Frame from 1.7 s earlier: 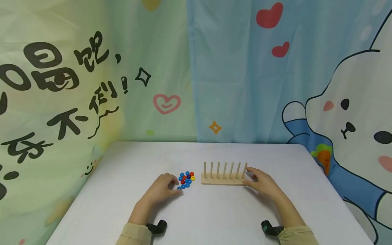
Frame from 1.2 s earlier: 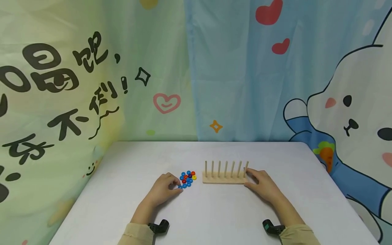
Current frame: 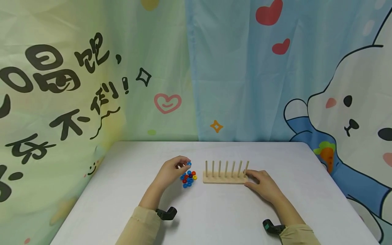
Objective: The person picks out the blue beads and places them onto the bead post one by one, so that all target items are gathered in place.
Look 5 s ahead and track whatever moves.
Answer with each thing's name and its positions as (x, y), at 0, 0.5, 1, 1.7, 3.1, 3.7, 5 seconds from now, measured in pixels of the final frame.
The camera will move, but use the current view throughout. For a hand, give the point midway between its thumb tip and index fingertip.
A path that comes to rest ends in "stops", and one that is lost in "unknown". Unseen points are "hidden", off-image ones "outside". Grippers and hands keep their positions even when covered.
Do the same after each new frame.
blue bead: (189, 164) (201, 158) (206, 159) (207, 170) (206, 175) stops
left hand: (196, 163) (207, 158) (212, 159) (212, 168) (212, 175) (201, 164) (188, 167)

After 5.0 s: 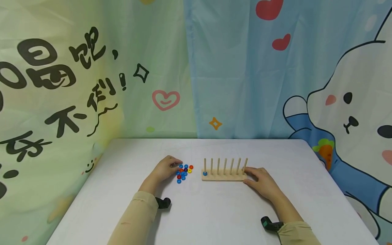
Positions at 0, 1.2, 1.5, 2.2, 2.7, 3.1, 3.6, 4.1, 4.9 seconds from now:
blue bead: (181, 166) (181, 158) (185, 155) (203, 156) (205, 158) (205, 162) (205, 168) (205, 171) (205, 172)
left hand: (186, 164) (187, 157) (192, 155) (209, 155) (210, 157) (210, 161) (210, 167) stops

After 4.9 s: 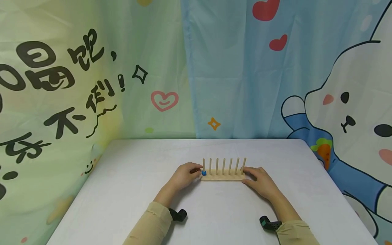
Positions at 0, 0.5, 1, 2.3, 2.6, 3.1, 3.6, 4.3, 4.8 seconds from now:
blue bead: (177, 173) (177, 173) (177, 173) (177, 171) (176, 171) (176, 167) (184, 156) (200, 154) (203, 158)
left hand: (206, 168) (193, 166) (182, 172) (183, 171) (182, 170) (182, 166) (190, 156) (205, 154) (209, 157)

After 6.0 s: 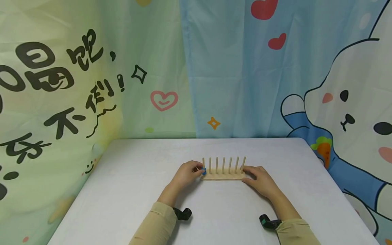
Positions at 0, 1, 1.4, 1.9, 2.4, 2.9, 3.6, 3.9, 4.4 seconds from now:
blue bead: (179, 173) (179, 173) (179, 173) (179, 173) (179, 173) (179, 171) (183, 161) (190, 156) (199, 155)
left hand: (209, 168) (188, 167) (183, 169) (184, 170) (185, 170) (185, 169) (190, 160) (196, 155) (205, 154)

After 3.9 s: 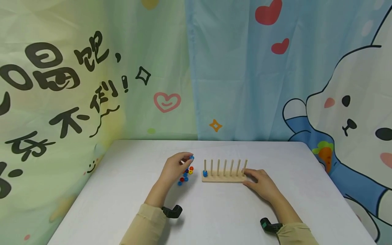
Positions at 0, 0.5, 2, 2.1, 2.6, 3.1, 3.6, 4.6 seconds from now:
blue bead: (192, 158) (201, 157) (205, 167) (205, 168) stops
blue bead: (179, 184) (179, 184) hidden hidden hidden hidden hidden (176, 176)
left hand: (198, 157) (207, 156) (210, 167) (210, 168) (210, 169) (197, 172) (184, 176) (182, 174)

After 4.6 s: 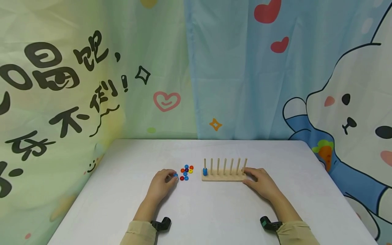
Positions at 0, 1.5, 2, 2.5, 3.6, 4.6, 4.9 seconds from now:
blue bead: (176, 176) (199, 158) (204, 157) (205, 163) (205, 168) stops
left hand: (182, 174) (204, 157) (210, 157) (210, 161) (205, 168) (189, 177) (189, 177)

